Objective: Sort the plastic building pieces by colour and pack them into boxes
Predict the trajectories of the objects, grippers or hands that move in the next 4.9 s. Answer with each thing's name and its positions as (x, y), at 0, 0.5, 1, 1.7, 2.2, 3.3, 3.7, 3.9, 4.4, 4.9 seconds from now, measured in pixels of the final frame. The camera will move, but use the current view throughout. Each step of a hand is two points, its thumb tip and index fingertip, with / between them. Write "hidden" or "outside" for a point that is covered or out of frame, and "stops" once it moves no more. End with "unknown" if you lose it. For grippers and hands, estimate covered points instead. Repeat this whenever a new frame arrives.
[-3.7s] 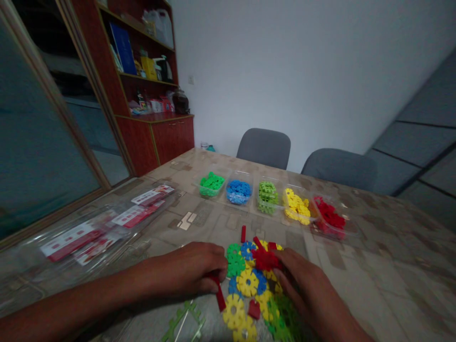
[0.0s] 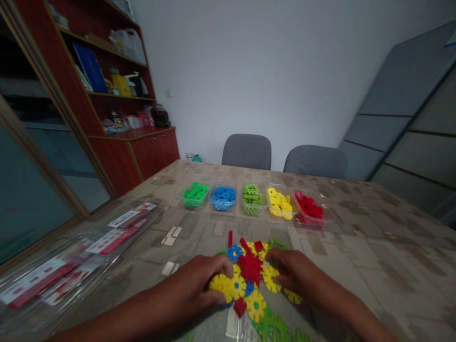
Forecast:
red toothed square plate: (250, 268) (260, 286) (264, 300) stops
yellow snowflake disc: (220, 286) (234, 288) (231, 291) (245, 283) (262, 247) hidden hidden hidden hidden hidden
yellow snowflake disc: (271, 277) (275, 279) (294, 290) (260, 270) (278, 244) hidden hidden hidden hidden hidden
yellow snowflake disc: hidden hidden hidden hidden hidden (264, 252) (264, 252) (264, 252) (271, 263) (260, 267)
blue snowflake disc: (234, 254) (234, 254) (234, 254) hidden hidden (232, 258) (225, 273) stops
left hand: (217, 304)/(226, 289) (229, 303)/(245, 281) (228, 301)/(237, 293) (238, 288)/(241, 278) (255, 247)/(259, 241) (230, 277)/(240, 263) (229, 262)/(242, 247) (231, 267)/(241, 255) (233, 264)/(240, 261) (216, 253)/(227, 251)
right hand: (283, 285)/(276, 278) (284, 290)/(273, 276) (310, 296)/(287, 280) (256, 284)/(253, 275) (271, 250)/(266, 242) (281, 267)/(275, 264) (267, 259)/(258, 248) (270, 264)/(266, 255) (272, 264)/(269, 260) (264, 266)/(261, 268)

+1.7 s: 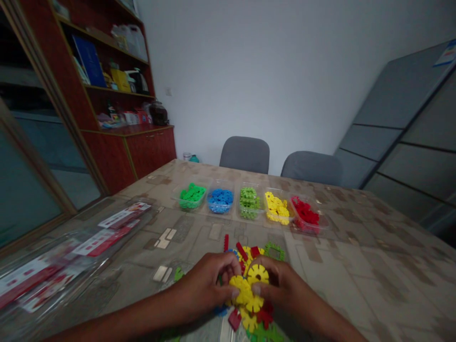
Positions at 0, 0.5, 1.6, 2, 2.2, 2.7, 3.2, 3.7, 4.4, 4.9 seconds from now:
yellow snowflake disc: (240, 290) (259, 253) hidden hidden hidden hidden hidden hidden hidden hidden
yellow snowflake disc: (257, 276) (276, 251) hidden hidden hidden hidden hidden hidden hidden hidden
yellow snowflake disc: hidden hidden (260, 258) (260, 258) (260, 258) (267, 270) (256, 274) (254, 274) (254, 275) (256, 283)
blue snowflake disc: hidden hidden (231, 265) (219, 305) stops
left hand: (233, 295)/(236, 285) (252, 252)/(257, 247) (225, 284)/(236, 268) (225, 268)/(238, 252) (226, 272)/(238, 261) (229, 270)/(236, 266) (212, 258)/(223, 255) (208, 295)/(217, 268) (229, 288)/(235, 273) (223, 281)/(225, 275)
right hand: (252, 292)/(249, 282) (268, 256)/(263, 248) (277, 274)/(271, 271) (264, 265)/(254, 254) (266, 270)/(262, 261) (268, 270)/(265, 266) (260, 272)/(257, 274) (261, 278)/(253, 267) (259, 284)/(247, 268) (259, 290)/(252, 277)

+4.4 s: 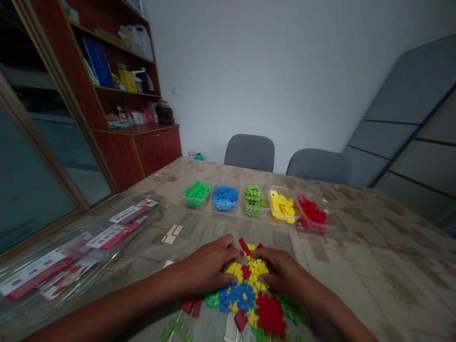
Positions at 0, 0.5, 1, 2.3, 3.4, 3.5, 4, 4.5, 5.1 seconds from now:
yellow snowflake disc: (259, 273) (261, 280) (261, 263) hidden hidden hidden hidden hidden hidden
left hand: (234, 284)/(240, 270) (228, 277)/(231, 272) (244, 265)/(245, 259) (228, 254)/(233, 254) (230, 274)/(240, 270) (237, 284)/(247, 281) (267, 335)/(279, 322) (212, 267)/(219, 265) (205, 334)/(214, 334)
right hand: (264, 281)/(252, 265) (264, 288)/(257, 274) (260, 267)/(267, 261) (303, 318)/(285, 272) outside outside outside outside/(257, 336) outside/(256, 317)

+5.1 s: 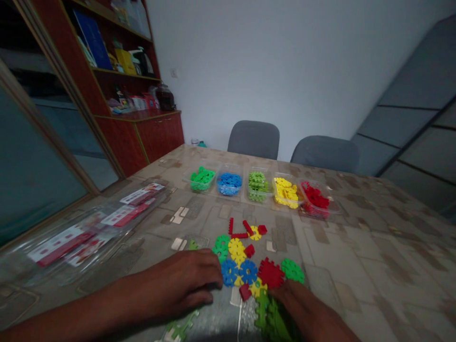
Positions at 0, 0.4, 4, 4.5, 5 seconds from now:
lime green toothed frame: (182, 326) hidden hidden hidden (224, 236)
lime green toothed grid piece: (268, 314) (269, 307) (260, 178) (259, 181) hidden
left hand: (213, 298)/(221, 298) (239, 298)/(252, 286) unknown
right hand: (283, 336)/(259, 287) (293, 285)/(278, 247) (267, 181)/(264, 173) (269, 185)/(266, 186) (284, 199)/(278, 200)

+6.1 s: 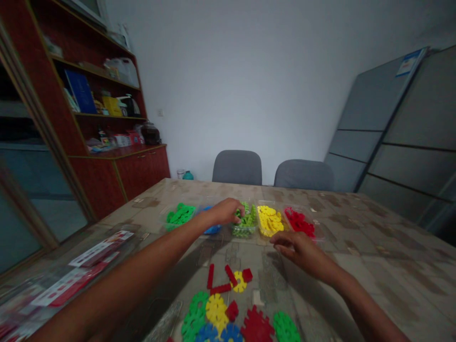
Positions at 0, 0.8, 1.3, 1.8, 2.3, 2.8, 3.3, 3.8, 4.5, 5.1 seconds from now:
green snowflake disc: (286, 328) (286, 328) (286, 328) (286, 328) (286, 328) (286, 328) (286, 328) (284, 328) (274, 322) (278, 318)
green snowflake disc: (199, 304) (199, 304) (199, 304) (199, 304) (199, 304) (199, 304) (199, 304) (199, 304) (194, 318) (192, 320)
left hand: (243, 220)/(243, 215) (229, 216)/(239, 219) (181, 271)/(190, 272) (182, 275)/(188, 280) (182, 276)/(189, 281) (183, 276)/(188, 283) (180, 294)/(191, 290) outside/(205, 300) outside/(217, 300) outside/(212, 311)
right hand: (277, 247)/(270, 247) (286, 259)/(278, 257) (255, 237)/(249, 230) (266, 250)/(257, 245) (230, 225)/(228, 219) (239, 223)/(239, 226) (282, 263)/(273, 255) outside/(274, 316) (275, 322)/(268, 328) (289, 333)/(274, 315)

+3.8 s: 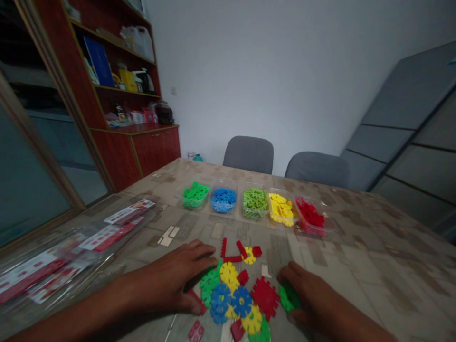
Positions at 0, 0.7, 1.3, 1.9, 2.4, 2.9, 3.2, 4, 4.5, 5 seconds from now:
green snowflake disc: (288, 297) (282, 291) (284, 289) (282, 286) (298, 282) (296, 292) (297, 294) (274, 327) (269, 328) (268, 324)
blue snowflake disc: (221, 297) (221, 297) (221, 286) (218, 286) (218, 275) (218, 272) (212, 260) (193, 300) stops
left hand: (197, 317)/(219, 265) (215, 295)/(232, 266) (213, 297)/(226, 274) (211, 289)/(214, 277) (215, 271)/(216, 277) (214, 268)/(216, 274) (208, 255)/(209, 262) (206, 280)/(203, 283) (205, 298)/(213, 279) (208, 285)/(212, 281)
right hand: (300, 319)/(279, 288) (282, 291)/(275, 295) (292, 302)/(280, 287) (279, 285)/(277, 290) (294, 277)/(295, 284) (311, 307)/(294, 290) (310, 303)/(298, 289) outside/(261, 314) outside/(261, 316) outside/(255, 319)

